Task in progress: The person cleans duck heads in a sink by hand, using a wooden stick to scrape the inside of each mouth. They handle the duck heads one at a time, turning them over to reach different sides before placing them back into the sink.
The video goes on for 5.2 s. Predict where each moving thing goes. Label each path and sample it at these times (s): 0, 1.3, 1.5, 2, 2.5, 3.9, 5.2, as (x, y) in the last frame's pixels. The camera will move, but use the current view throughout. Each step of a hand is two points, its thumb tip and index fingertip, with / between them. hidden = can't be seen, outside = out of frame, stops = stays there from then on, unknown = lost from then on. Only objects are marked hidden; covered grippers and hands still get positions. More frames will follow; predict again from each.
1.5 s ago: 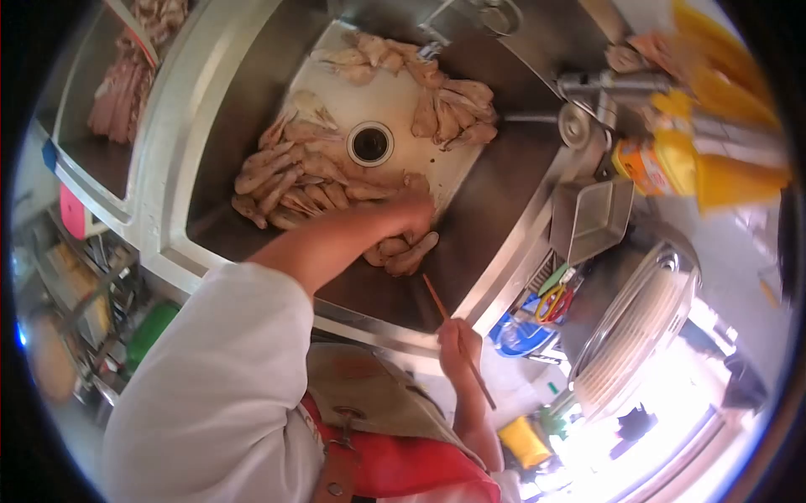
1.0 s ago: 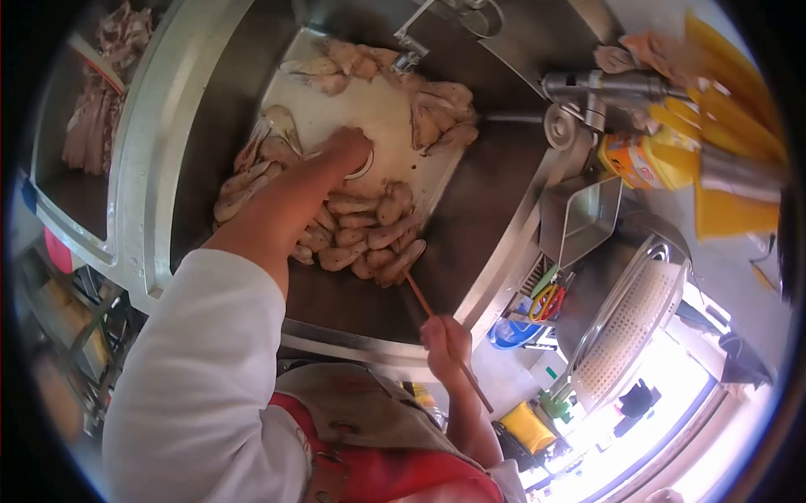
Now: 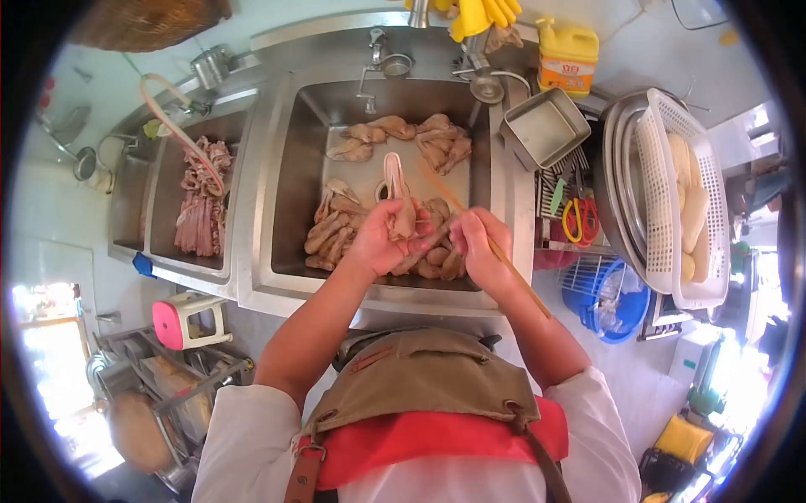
wooden stick: (486, 241) (483, 203) (457, 254) (441, 275) (443, 272) (414, 279) (407, 275)
raw duck head: (401, 204) (399, 223) (388, 219) (394, 227) (382, 222) (370, 217) (381, 219)
left hand: (397, 201)/(417, 200) (399, 236)/(406, 222) (393, 229)/(400, 221) (399, 248)/(405, 232) (390, 240)/(395, 220) (379, 223)/(383, 214) (388, 224)/(393, 220)
right hand: (465, 213)/(456, 234) (450, 201)/(450, 217) (428, 237)/(435, 248) (417, 261)/(424, 260) (417, 248)/(427, 253) (399, 258)/(409, 259) (392, 255)/(405, 252)

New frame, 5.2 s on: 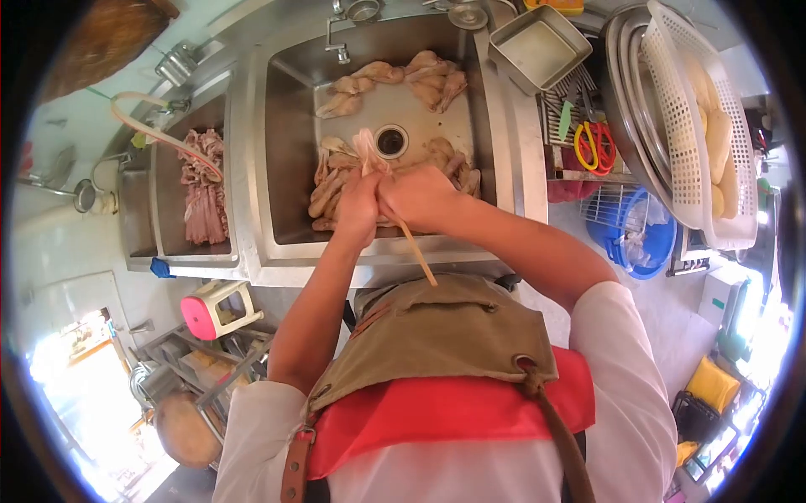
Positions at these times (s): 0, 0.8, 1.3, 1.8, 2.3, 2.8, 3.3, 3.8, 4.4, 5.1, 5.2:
wooden stick: (403, 226) (424, 213) (412, 221) (487, 196) (456, 175) (468, 184) (459, 167) (455, 186) (464, 238) (477, 134) (446, 192)
raw duck head: (370, 170) (374, 180) (392, 189) (468, 189) (475, 204) stops
raw duck head: (343, 107) (343, 107) (343, 107) (343, 107) (353, 106) (351, 102) (366, 115) (377, 130) (391, 157) (388, 170) (370, 164)
left hand: (376, 174)/(381, 169) (380, 198)/(381, 179) (391, 204)/(393, 187) (448, 185)/(457, 167) (355, 99)/(352, 114) (360, 108)/(355, 113) (362, 99)/(372, 102) (384, 150)/(392, 127) (394, 177)/(401, 152) (382, 188)/(392, 175) (373, 183)/(382, 168)
right hand: (383, 207)/(398, 201) (397, 201)/(411, 202) (394, 211)/(408, 211) (464, 186)/(473, 204) (440, 170)/(445, 188) (449, 174)/(453, 195) (445, 146)/(439, 177) (418, 167)/(425, 179) (439, 220)/(450, 216) (431, 145)/(430, 163) (410, 175)/(417, 187)

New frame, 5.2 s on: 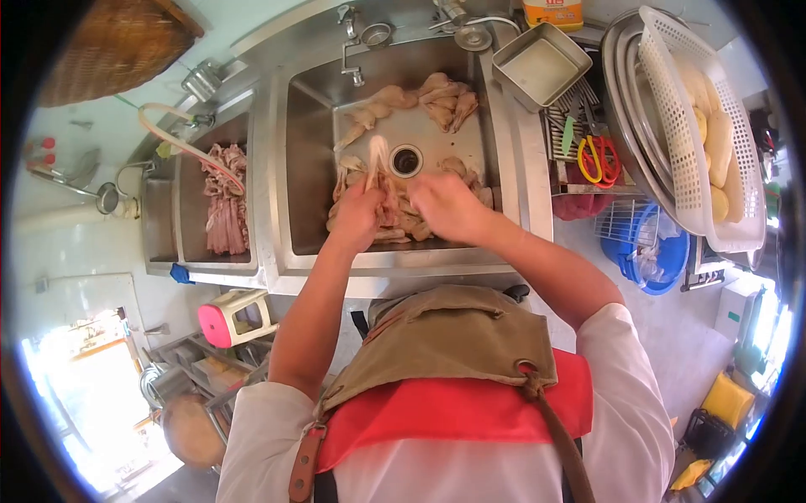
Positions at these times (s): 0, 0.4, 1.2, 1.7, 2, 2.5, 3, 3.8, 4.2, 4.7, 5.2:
wooden stick: (447, 204) (442, 238) (455, 227) (429, 248) (432, 229) (432, 239) (449, 246) (403, 149) (410, 132) (483, 122) (641, 290)
raw duck head: (380, 179) (388, 185) (393, 182) (394, 181) (394, 181) (396, 182) (398, 181) (397, 172) (401, 178) (411, 170) (436, 186)
left hand: (383, 196)/(391, 182) (392, 199)/(397, 188) (397, 197)/(400, 184) (392, 191)/(396, 182) (398, 191)/(405, 183) (400, 194)/(403, 178) (399, 200)/(400, 181) (390, 184)/(393, 158) (391, 187)/(397, 161) (388, 189)/(394, 156) (437, 189)/(439, 192)
right hand: (413, 187)/(421, 200) (413, 218)/(423, 219) (422, 205)/(433, 212) (415, 229)/(427, 228) (411, 203)/(420, 203) (415, 217)/(430, 220) (418, 212)/(429, 212) (415, 165)/(418, 155) (423, 165)/(429, 163) (450, 148)/(453, 145) (627, 272)/(624, 270)

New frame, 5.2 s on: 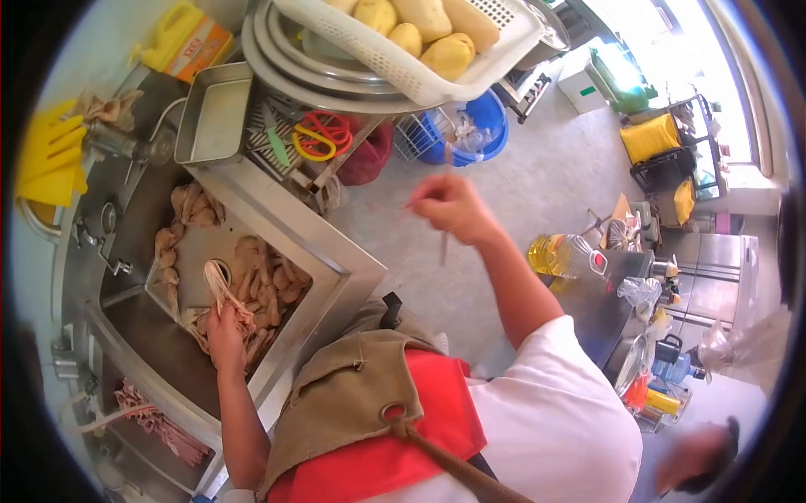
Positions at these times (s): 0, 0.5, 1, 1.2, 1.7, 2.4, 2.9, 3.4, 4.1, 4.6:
wooden stick: (446, 204) (549, 101) (472, 140) (333, 259) (293, 362) (282, 352) (275, 338) (260, 330) (263, 278) (230, 292)
raw duck head: (228, 299) (249, 317) (229, 300) (226, 306) (216, 321) (231, 294) (214, 312) (224, 314) (248, 313) (248, 313)
raw duck head: (170, 282) (170, 282) (170, 282) (170, 282) (170, 282) (170, 282) (170, 282) (170, 282) (177, 296) (193, 297)
left hand: (230, 302)/(235, 300) (251, 318)/(251, 309) (243, 315)/(237, 288) (241, 319)/(228, 294) (228, 333)/(218, 316) (241, 314)/(234, 295) (224, 324)/(219, 309) (231, 325)/(230, 316) (179, 295)/(178, 295) (186, 296)/(184, 289)
right hand: (416, 206)/(413, 206) (540, 95)/(540, 89) (501, 113)/(458, 124) (312, 264)/(300, 266) (261, 361)/(245, 361) (255, 334)/(237, 334) (242, 340)/(230, 340) (234, 333)/(233, 328) (255, 280)/(261, 282) (217, 295)/(223, 294)

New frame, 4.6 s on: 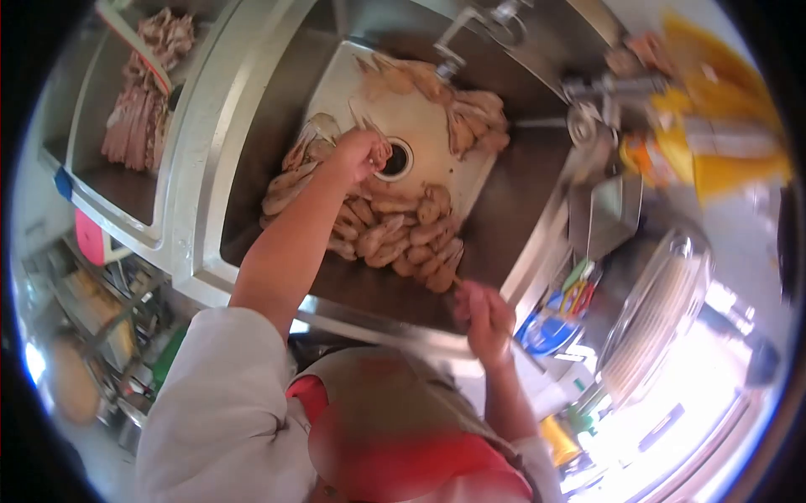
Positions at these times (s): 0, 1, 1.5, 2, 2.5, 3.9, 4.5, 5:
wooden stick: (494, 323) (482, 387) (516, 337) (480, 395) (468, 374) (505, 308) (436, 353) (458, 322)
raw duck head: (374, 147) (461, 306) (438, 294) (440, 314) (440, 309) (420, 282) (410, 276) (432, 266)
left hand: (381, 145)/(385, 134) (454, 312)/(467, 308) (418, 307)/(433, 294) (430, 331)/(441, 314) (428, 328)/(437, 311) (412, 307)/(420, 290) (405, 304)/(416, 286) (429, 284)/(432, 272)
right hand: (475, 292)/(466, 285) (473, 362)/(477, 360) (504, 330)/(484, 324) (468, 376)/(474, 377) (459, 362)/(461, 357) (479, 306)/(466, 320) (430, 346)/(434, 341) (450, 309)/(447, 311)

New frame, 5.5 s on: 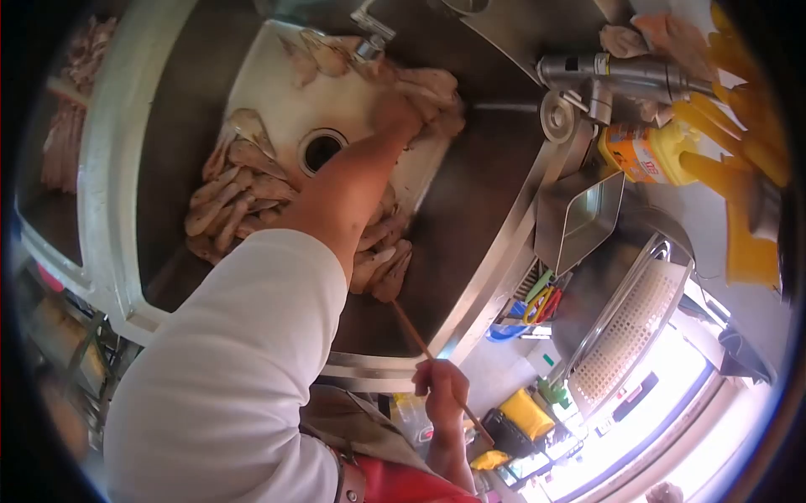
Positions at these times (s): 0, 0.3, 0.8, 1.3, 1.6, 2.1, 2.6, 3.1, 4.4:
wooden stick: (442, 372) (451, 382) (464, 391) (492, 426) (475, 454) (446, 464) (488, 419) (448, 484) (457, 492)
raw duck head: (405, 119) (381, 155) (388, 191) (394, 348) (375, 364) (416, 402) (412, 409) (408, 433) (410, 433)
left hand: (414, 106)/(403, 103) (395, 136)/(383, 137) (383, 150)/(377, 166) (368, 316)/(411, 293) (369, 363)/(390, 316) (397, 397)/(419, 363) (391, 406)/(399, 384) (391, 422)/(406, 399) (388, 426)/(409, 396)
right hand: (442, 362)/(419, 370) (446, 367)/(423, 372) (457, 370)/(435, 372) (490, 416)/(457, 415) (465, 462)/(452, 448) (439, 464)/(448, 459) (457, 427)/(440, 428) (437, 485)/(448, 480) (448, 490)/(457, 488)

